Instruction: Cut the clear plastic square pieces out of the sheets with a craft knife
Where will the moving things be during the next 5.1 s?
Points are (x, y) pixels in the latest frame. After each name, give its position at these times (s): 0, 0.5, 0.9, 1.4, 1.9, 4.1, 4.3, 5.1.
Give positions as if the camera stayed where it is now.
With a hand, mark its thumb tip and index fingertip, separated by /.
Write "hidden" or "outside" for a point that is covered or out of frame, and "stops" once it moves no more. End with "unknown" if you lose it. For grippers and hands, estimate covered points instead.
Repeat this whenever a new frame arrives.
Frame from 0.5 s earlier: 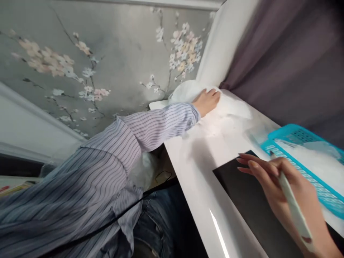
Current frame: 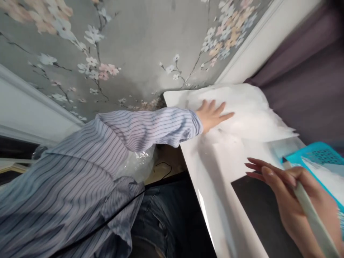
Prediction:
white craft knife: (311, 214) (324, 218) (330, 244) outside hidden outside outside outside
bundle of translucent plastic sheets: (239, 115) (277, 128) outside outside hidden (294, 149) stops
clear molded sheet of square pieces: hidden hidden hidden hidden hidden (303, 244) (296, 241) outside
left hand: (206, 124)/(236, 113) (209, 145)/(247, 152) (255, 130)/(260, 123) unknown
right hand: (261, 169)/(275, 185) (299, 182)/(305, 195) (314, 192)/(320, 206) unknown

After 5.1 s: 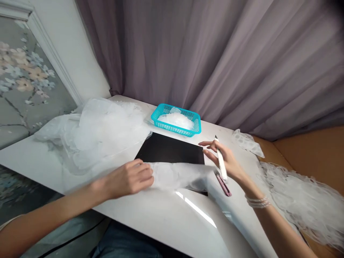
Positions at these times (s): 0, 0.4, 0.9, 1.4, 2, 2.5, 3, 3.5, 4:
white craft knife: (221, 161) (166, 191) (173, 152) (279, 143) (180, 154) (187, 163) (225, 148) (234, 143) (243, 138)
clear molded sheet of square pieces: (177, 176) (147, 176) (163, 165) (187, 166) (179, 173) (181, 177) (210, 184) (207, 170) (204, 160)
translucent molded plastic sheet: hidden hidden hidden hidden hidden hidden (165, 206) (95, 146) (99, 152)
left hand: (144, 173)/(149, 181) (137, 176)/(144, 165) (138, 169)/(142, 167) (114, 140)/(121, 140) (170, 150)/(169, 144) (172, 152)/(172, 156) (159, 157)/(164, 163) (43, 114)/(53, 105) (105, 102)/(109, 104)
right hand: (203, 151)/(212, 154) (151, 181)/(157, 185) (167, 140)/(173, 143) (269, 140)/(269, 131) (182, 150)/(178, 147) (186, 156)/(184, 157) (225, 151)/(223, 152) unknown

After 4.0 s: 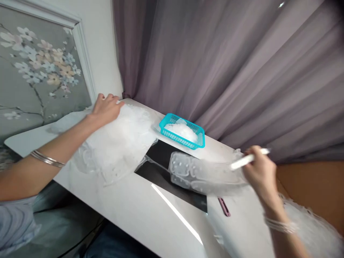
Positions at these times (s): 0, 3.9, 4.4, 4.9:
white craft knife: (249, 159) (213, 169) (214, 171) (233, 213)
clear molded sheet of square pieces: (207, 175) (172, 170) stops
right hand: (250, 159)/(247, 156) (207, 159)/(213, 164) (208, 158)/(210, 165) (227, 206)/(233, 209)

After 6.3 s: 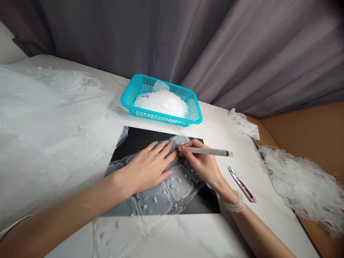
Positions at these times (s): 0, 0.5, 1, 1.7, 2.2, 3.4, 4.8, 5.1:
white craft knife: (207, 151) (201, 160) (195, 170) (186, 179) (279, 162) (210, 165) (253, 169) (255, 171)
clear molded sheet of square pieces: (153, 190) (153, 190) (153, 190) (153, 190) (154, 193) (155, 199) stops
clear plastic square piece: (180, 143) (180, 143) (180, 143) (181, 142) (231, 148) (183, 166) (189, 154) (190, 154)
left hand: (172, 170)/(177, 152) (173, 169)/(176, 154) (172, 170)/(174, 152) (171, 169)/(172, 151) (171, 169)/(176, 151) (190, 161)/(191, 164) (182, 151)/(186, 153) (182, 151)/(188, 153)
right hand: (182, 147)/(183, 151) (182, 149)/(182, 155) (179, 154)/(175, 155) (177, 157)/(166, 149) (253, 142)/(253, 140) (202, 152)/(213, 159) (208, 148)/(230, 157) (211, 147)/(231, 156)

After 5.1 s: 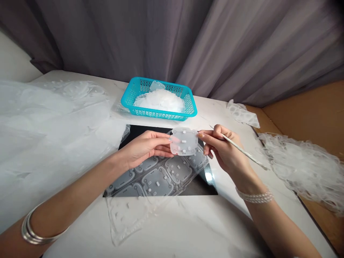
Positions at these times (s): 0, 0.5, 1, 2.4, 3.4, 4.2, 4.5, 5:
white craft knife: (239, 150) (241, 151) (239, 142) (221, 167) (207, 195) outside (272, 163) (236, 159)
clear molded sheet of square pieces: (150, 179) (150, 179) (150, 179) (147, 164) (146, 165) (147, 165) (144, 171) (144, 171)
clear plastic square piece: (184, 142) (181, 131) (173, 113) hidden hidden hidden hidden hidden
clear plastic square piece: (194, 154) (194, 154) (194, 154) (194, 154) (194, 154) (281, 161) (217, 156) (193, 159)
left hand: (175, 139)/(181, 142) (168, 134)/(177, 124) (171, 104)/(170, 107) (181, 177)/(189, 163) (182, 176)/(186, 162) (181, 177)/(188, 163) (183, 164)/(189, 160) (180, 159)/(182, 158)
right hand: (200, 134)/(220, 141) (204, 133)/(218, 140) (211, 126)/(217, 132) (196, 159)/(194, 165) (192, 170)/(185, 168) (305, 157)/(306, 155) (252, 152)/(249, 147) (222, 150)/(216, 147)

